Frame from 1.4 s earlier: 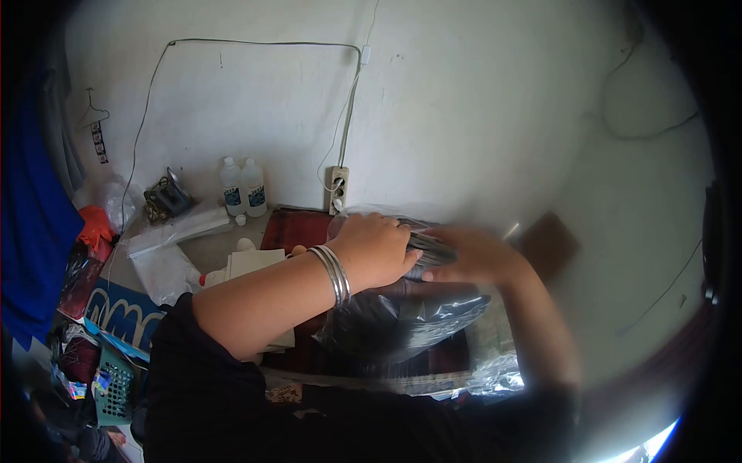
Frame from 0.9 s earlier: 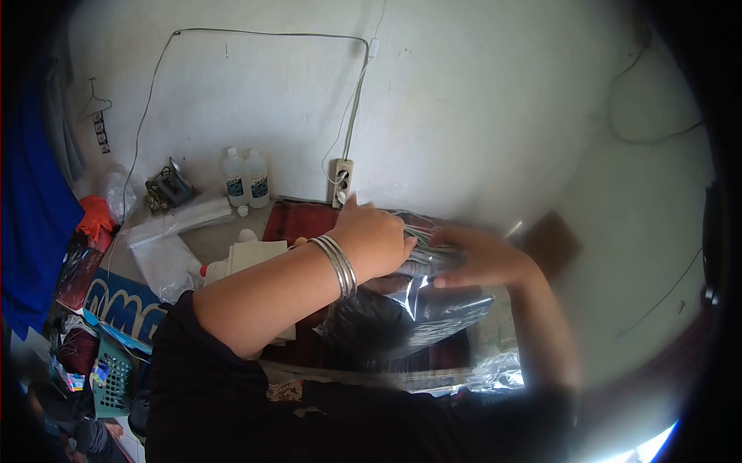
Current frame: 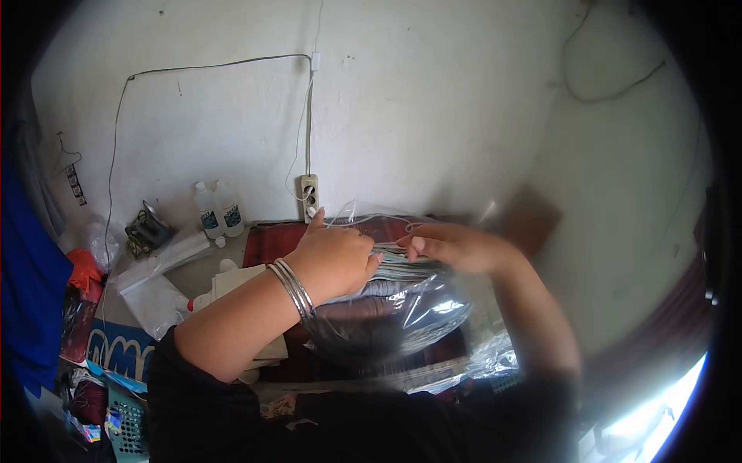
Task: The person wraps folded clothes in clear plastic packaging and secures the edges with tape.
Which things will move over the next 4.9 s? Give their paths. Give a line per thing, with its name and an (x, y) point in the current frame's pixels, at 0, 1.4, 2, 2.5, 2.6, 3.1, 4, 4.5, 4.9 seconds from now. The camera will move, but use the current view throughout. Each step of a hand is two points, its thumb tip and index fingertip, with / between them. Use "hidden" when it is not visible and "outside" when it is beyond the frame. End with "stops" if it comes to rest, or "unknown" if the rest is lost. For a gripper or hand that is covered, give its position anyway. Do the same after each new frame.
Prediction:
clear plastic bag of folded clothes: (392, 296) (365, 330) (386, 310) (401, 303) (402, 304) (401, 299) (394, 296) stops
left hand: (376, 257)/(362, 252) (356, 296)/(346, 292) (336, 248)/(310, 256) (423, 321)/(409, 266) (423, 316)/(405, 259) (397, 282)/(392, 270) (373, 251)/(356, 251) (428, 330)/(432, 286) (407, 328)/(389, 263)
right hand: (412, 253)/(408, 259) (421, 275)/(423, 271) (423, 269)/(427, 264) (433, 271)/(436, 265) (434, 270)/(437, 265) (435, 270)/(435, 266) (422, 263)/(428, 258) (430, 263)/(433, 256) (426, 264)/(426, 251)

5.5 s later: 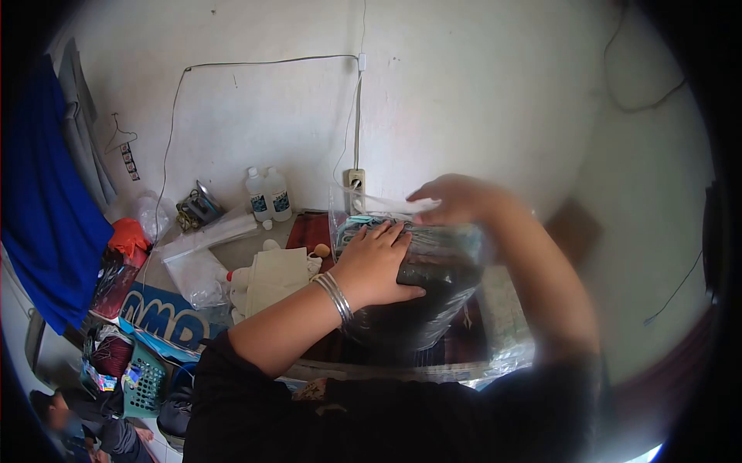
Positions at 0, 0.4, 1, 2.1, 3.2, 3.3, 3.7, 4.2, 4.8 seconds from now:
clear plastic bag of folded clothes: (408, 275) (408, 277) (397, 279) (423, 281) (433, 277) (434, 276) (431, 271) (432, 272) (403, 257)
left hand: (418, 292)/(404, 231) (417, 286)/(406, 229) (397, 283)/(397, 235) (408, 284)/(425, 231) (399, 276)/(411, 236) (400, 276)/(411, 236) (398, 276)/(412, 235) (400, 277)/(414, 237) (402, 279)/(410, 242)
right hand: (422, 214)/(417, 199) (422, 208)/(423, 209) (417, 241)/(416, 230) (412, 257)/(417, 241) (477, 385)/(458, 381) (478, 386)/(464, 383) (477, 389)/(462, 388) (468, 391)/(464, 391) (474, 233)/(482, 224)

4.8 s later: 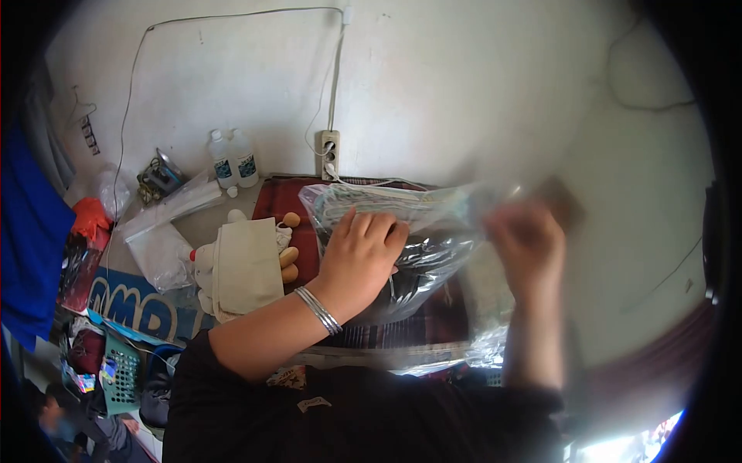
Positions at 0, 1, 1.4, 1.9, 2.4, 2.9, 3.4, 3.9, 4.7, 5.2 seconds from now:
clear plastic bag of folded clothes: (394, 243) (379, 240) (382, 243) (379, 247) (383, 251) (380, 252) (383, 255) (384, 255) (393, 253) (405, 250)
strip of clear tape: (482, 208) (405, 233) (426, 231) (404, 212) (403, 214) (408, 223) (412, 220) (413, 216) hidden hidden
left hand: (391, 268)/(403, 227) (389, 260)/(407, 213) (389, 265)/(411, 212) (390, 270)/(397, 234) (390, 269)/(397, 235) (390, 271)/(397, 238) (391, 273)/(399, 234) (391, 275)/(401, 236) (392, 272)/(391, 235) (454, 269)/(432, 207)
right hand: (484, 225)/(494, 216) (434, 259)/(408, 238) (438, 246)/(432, 243) (391, 189)/(394, 182) (401, 190)/(402, 163) (436, 210)/(422, 193) (432, 215)/(423, 200) (433, 215)/(422, 201) (406, 261)/(421, 234) (487, 215)/(499, 183)

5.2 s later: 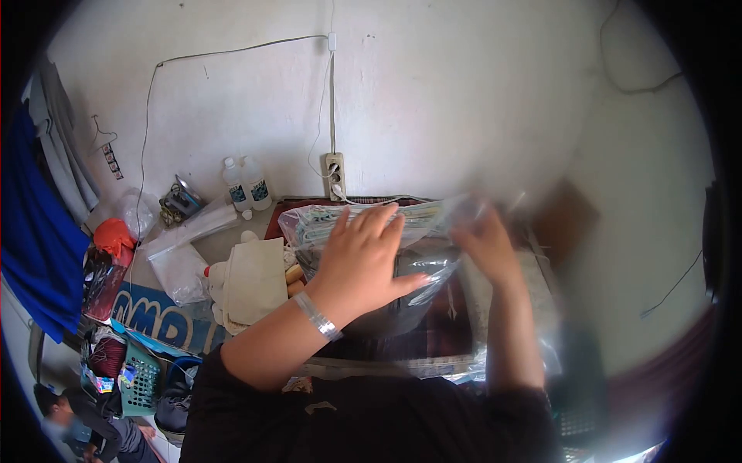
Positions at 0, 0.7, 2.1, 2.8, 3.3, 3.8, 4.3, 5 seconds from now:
clear plastic bag of folded clothes: (377, 260) (379, 255) (383, 262) (393, 256) (434, 265) (456, 270) (450, 262) (377, 251)
left hand: (421, 277)/(395, 218) (456, 281)/(444, 233) (423, 268)/(423, 231) (420, 274)/(421, 237) (427, 275)/(416, 235) (452, 284)/(421, 234) (451, 277)/(422, 230) (413, 255)/(410, 215)
right hand: (463, 222)/(478, 189) (499, 226)/(479, 203) (431, 276)/(428, 227) (477, 283)/(479, 256) (578, 357)/(577, 357) (576, 334)/(570, 336) (589, 330)/(591, 331) (478, 221)/(430, 215)

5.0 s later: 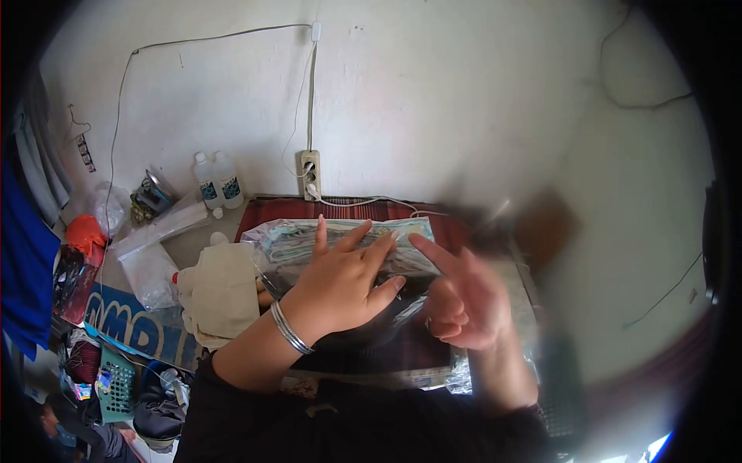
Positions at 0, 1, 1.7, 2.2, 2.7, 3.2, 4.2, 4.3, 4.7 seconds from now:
clear plastic bag of folded clothes: (354, 275) (352, 268) (354, 267) (353, 268) (383, 268) (433, 288) (373, 262) (363, 262) (347, 268)
strip of clear tape: (402, 240) (410, 260) (405, 237) hidden hidden hidden hidden hidden hidden
left hand: (394, 282)/(393, 235) (390, 288)/(404, 253) (394, 297)/(402, 265) (400, 299)/(398, 258) (394, 295)/(392, 255) (431, 286)/(393, 244) (410, 298)/(402, 248) (406, 298)/(400, 249) (403, 300)/(391, 251)
right hand: (471, 251)/(415, 239) (476, 265)/(422, 267) (531, 286)/(484, 279) (441, 311)/(435, 277) (556, 294)/(559, 283) (557, 338)/(552, 345) (551, 282)/(549, 278) (512, 272)/(509, 264) (416, 226)/(414, 229)

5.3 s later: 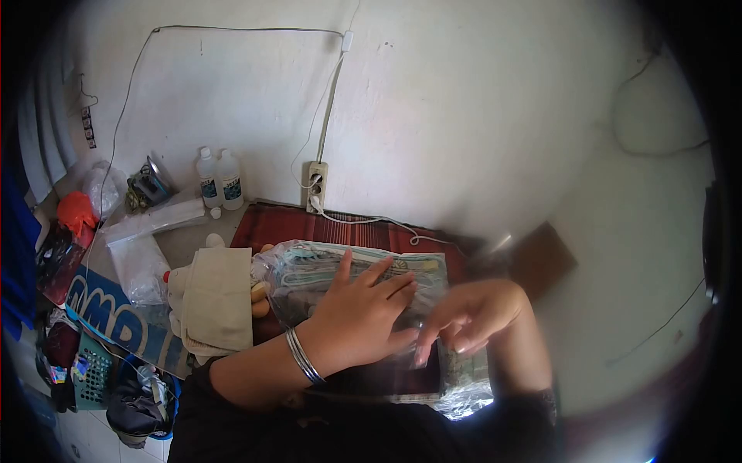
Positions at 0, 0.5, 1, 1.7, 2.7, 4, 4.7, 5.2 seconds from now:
clear plastic bag of folded clothes: (359, 295) (364, 297) (371, 299) (365, 297) (364, 297) (339, 302) (361, 297) (366, 298)
strip of clear tape: (416, 330) (431, 299) (443, 269) (423, 268) (401, 279) hidden (421, 267) (417, 267)
left hand: (411, 330)/(412, 286) (414, 319)/(419, 305) (424, 318)/(426, 275) (417, 330)/(409, 288) (409, 327)/(403, 287) (406, 331)/(399, 297) (410, 328)/(407, 288) (411, 328)/(410, 288)
right hand: (448, 341)/(416, 348) (458, 295)/(435, 293) (464, 261)/(459, 259) (439, 262)/(430, 263) (414, 276)/(399, 282) (427, 269)/(446, 259) (434, 241)/(430, 243) (418, 264)/(426, 229)

